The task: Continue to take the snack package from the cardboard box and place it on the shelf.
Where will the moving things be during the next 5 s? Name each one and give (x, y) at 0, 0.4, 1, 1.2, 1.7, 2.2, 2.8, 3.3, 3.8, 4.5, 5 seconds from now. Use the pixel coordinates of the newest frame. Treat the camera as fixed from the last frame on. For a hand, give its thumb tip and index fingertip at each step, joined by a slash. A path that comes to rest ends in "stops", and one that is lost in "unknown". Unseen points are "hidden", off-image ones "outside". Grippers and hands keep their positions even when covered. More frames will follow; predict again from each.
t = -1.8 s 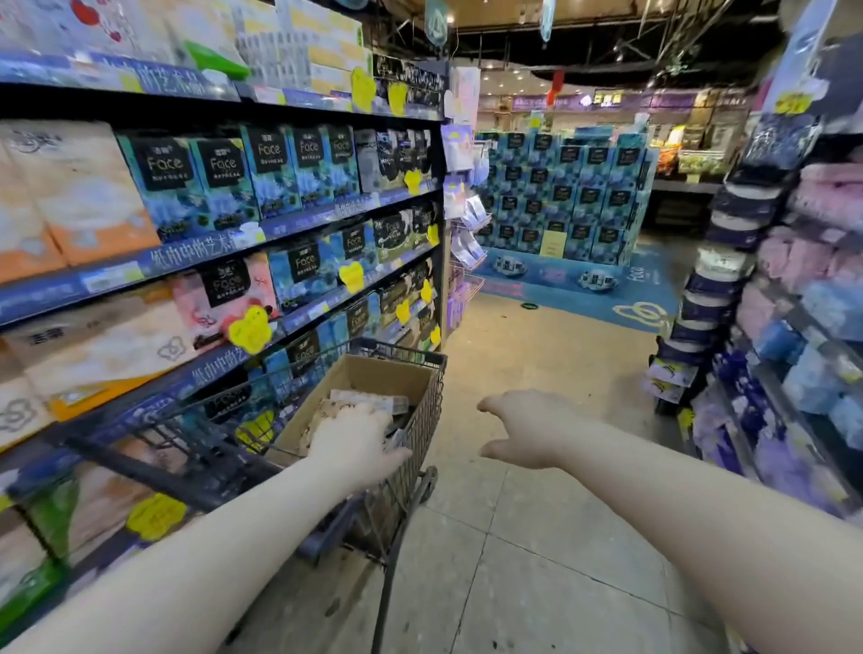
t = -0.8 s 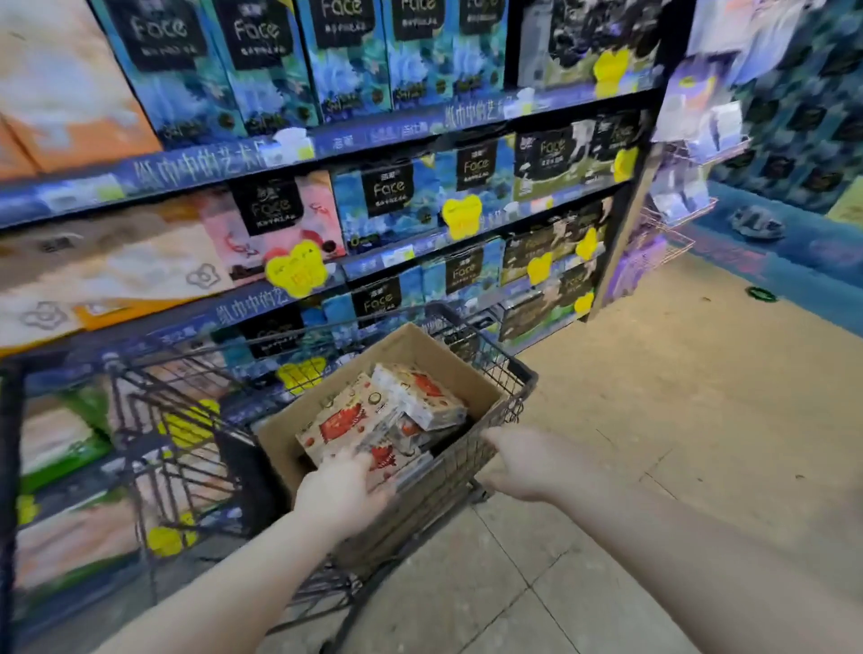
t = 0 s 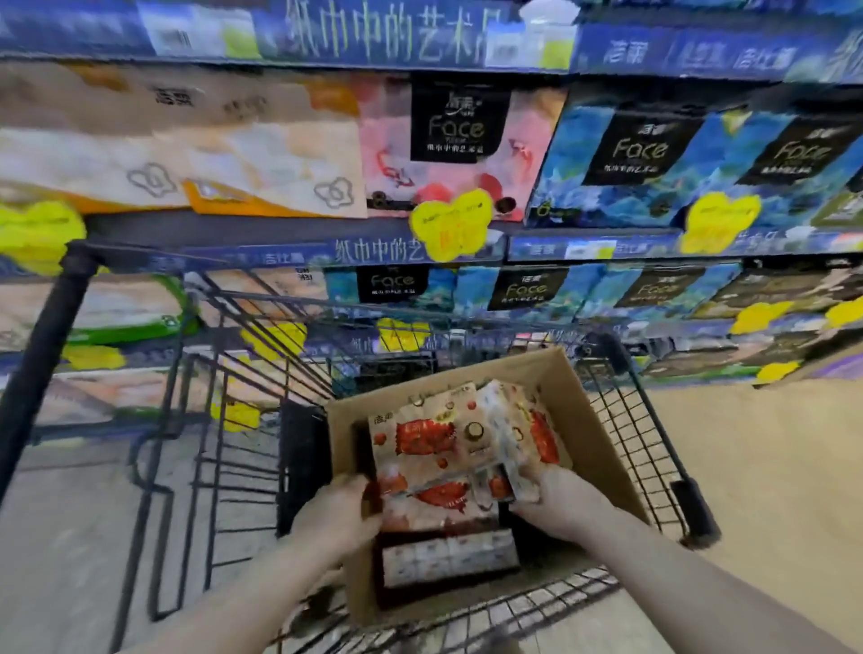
tan package with red candy print: (429, 436) (429, 437) (421, 451) (423, 450) (417, 407) (247, 399) hidden hidden hidden hidden hidden
left hand: (392, 509)/(376, 484) (407, 474)/(385, 468) (402, 452)/(370, 465) (408, 466)/(374, 467) (395, 435)/(370, 437) (216, 489)/(108, 498) unknown
right hand: (501, 498)/(511, 469) (475, 432)/(475, 419) (450, 444)/(474, 414) (456, 445)/(468, 412) (463, 395)/(470, 362) (337, 377)/(323, 301) unknown

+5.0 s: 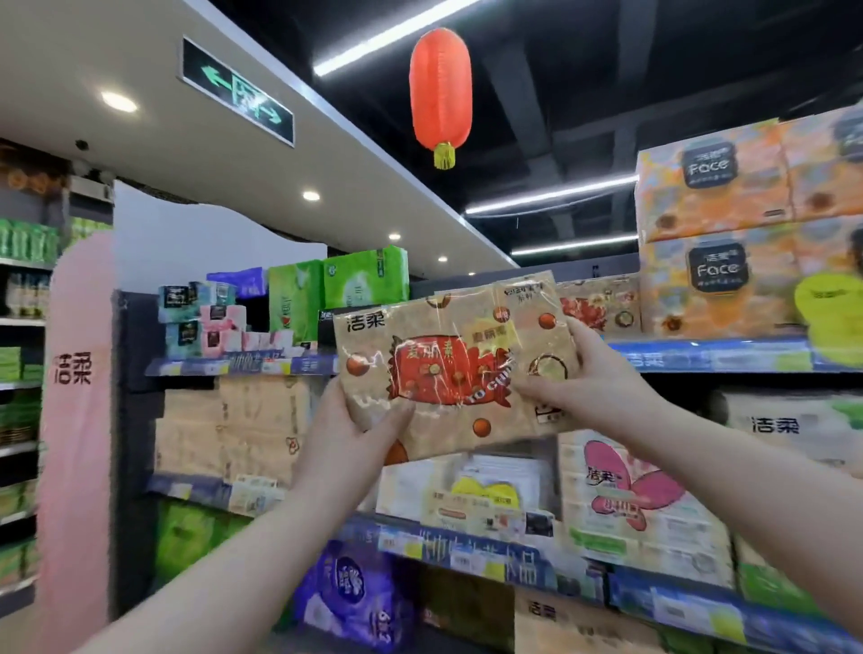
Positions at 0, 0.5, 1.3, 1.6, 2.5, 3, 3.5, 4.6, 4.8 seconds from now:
tan package with red candy print: (456, 368) (482, 267) (513, 306) (511, 305) (583, 309) (583, 309) (584, 310) (535, 307) (535, 307)
left hand: (408, 401)/(374, 382) (456, 291)/(429, 280) (466, 319)/(459, 308) (463, 315)/(457, 303) (460, 317)/(455, 295) (459, 318)/(455, 297) (459, 318)/(454, 297) (464, 317)/(460, 319) (473, 347)/(466, 340)
right hand: (506, 385)/(530, 330) (514, 280)/(535, 245) (531, 287)/(576, 244) (497, 297)/(493, 258) (564, 291)/(562, 270) (570, 305)/(562, 271) (565, 306)/(562, 274) (524, 311)/(534, 294) (545, 335)/(559, 316)

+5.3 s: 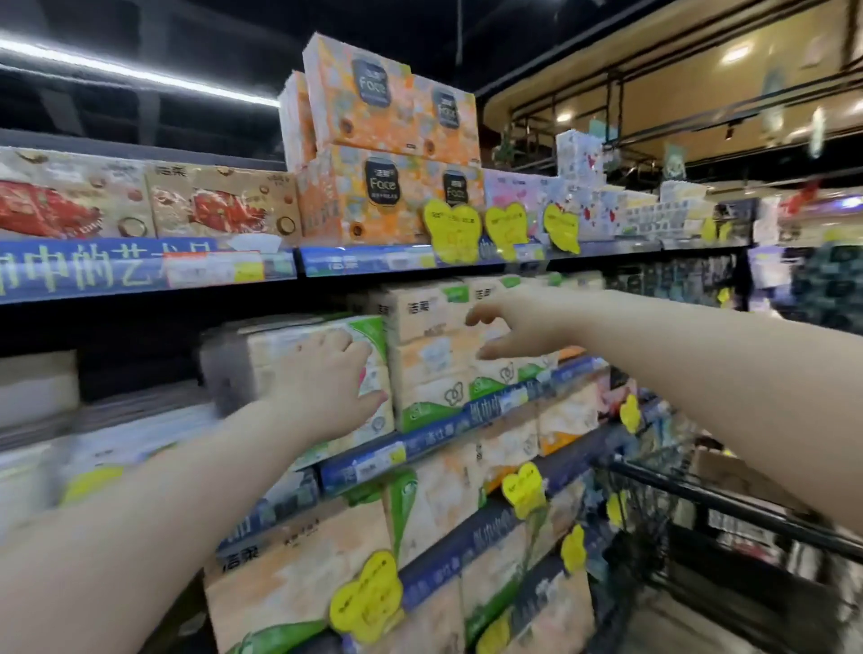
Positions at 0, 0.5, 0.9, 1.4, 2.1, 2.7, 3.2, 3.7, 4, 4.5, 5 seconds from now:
tan package with red candy print: hidden hidden (758, 514) (758, 514) (758, 514) (758, 514) (758, 514) (761, 517) (762, 524) (767, 528) (760, 486)
left hand: (391, 384)/(370, 347) outside/(788, 525) outside outside outside (839, 486)/(804, 483) (796, 490)/(764, 493) (765, 491)/(741, 510) (761, 504)/(740, 521) (763, 504)/(743, 516) (769, 474)/(750, 477)
right hand: (471, 349)/(461, 318) outside outside outside outside outside (825, 475)/(811, 476) (783, 507)/(760, 501) (773, 506)/(753, 500) (774, 514)/(762, 514) (774, 467)/(751, 466)

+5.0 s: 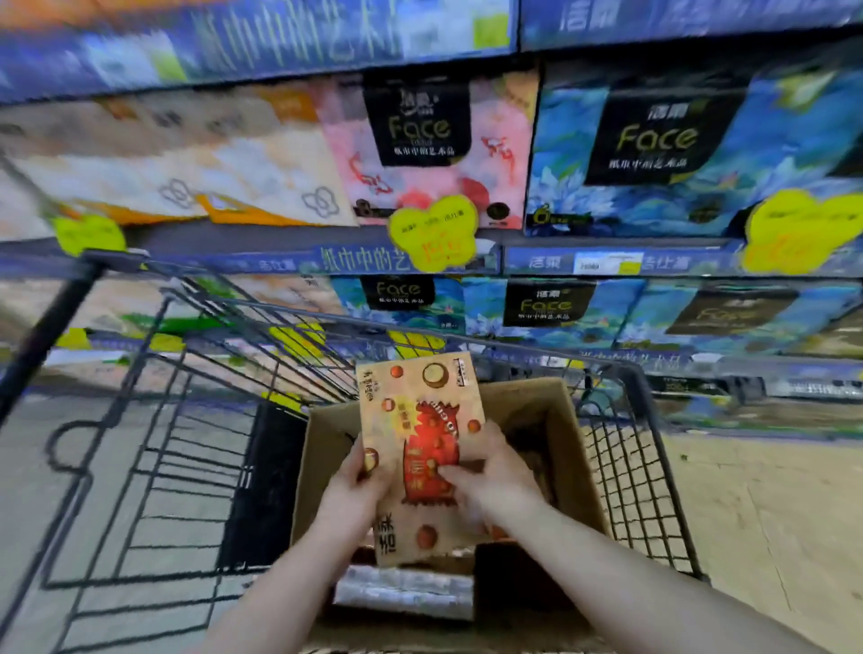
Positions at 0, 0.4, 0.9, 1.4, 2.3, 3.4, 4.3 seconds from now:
tan package with red candy print: (429, 454) (251, 427) outside hidden hidden hidden outside
left hand: (394, 461)/(383, 433) (183, 466)/(171, 439) unknown
right hand: (431, 465)/(466, 427) (245, 447)/(281, 343) unknown

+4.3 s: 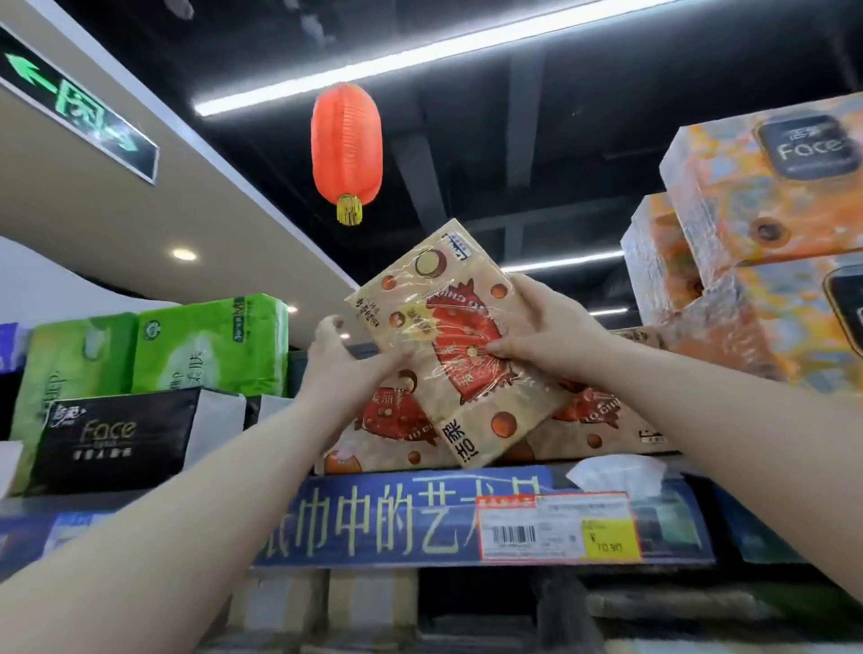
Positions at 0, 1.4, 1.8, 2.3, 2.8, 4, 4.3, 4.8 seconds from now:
tan package with red candy print: (458, 344) (434, 362) (392, 358) (403, 351) (390, 408) (388, 410) (389, 411) (396, 399)
left hand: (421, 343)/(351, 310) (408, 365)/(350, 294) (391, 301)/(366, 278) (372, 315)/(285, 283) (351, 398)/(326, 334) (373, 413)/(353, 332) (369, 415)/(352, 334) (388, 385)/(360, 375)
right hand: (479, 342)/(492, 274) (457, 320)/(475, 265) (445, 328)/(482, 252) (441, 371)/(456, 307) (427, 389)/(428, 323) (452, 399)/(451, 332) (448, 398)/(449, 320) (478, 371)/(484, 361)

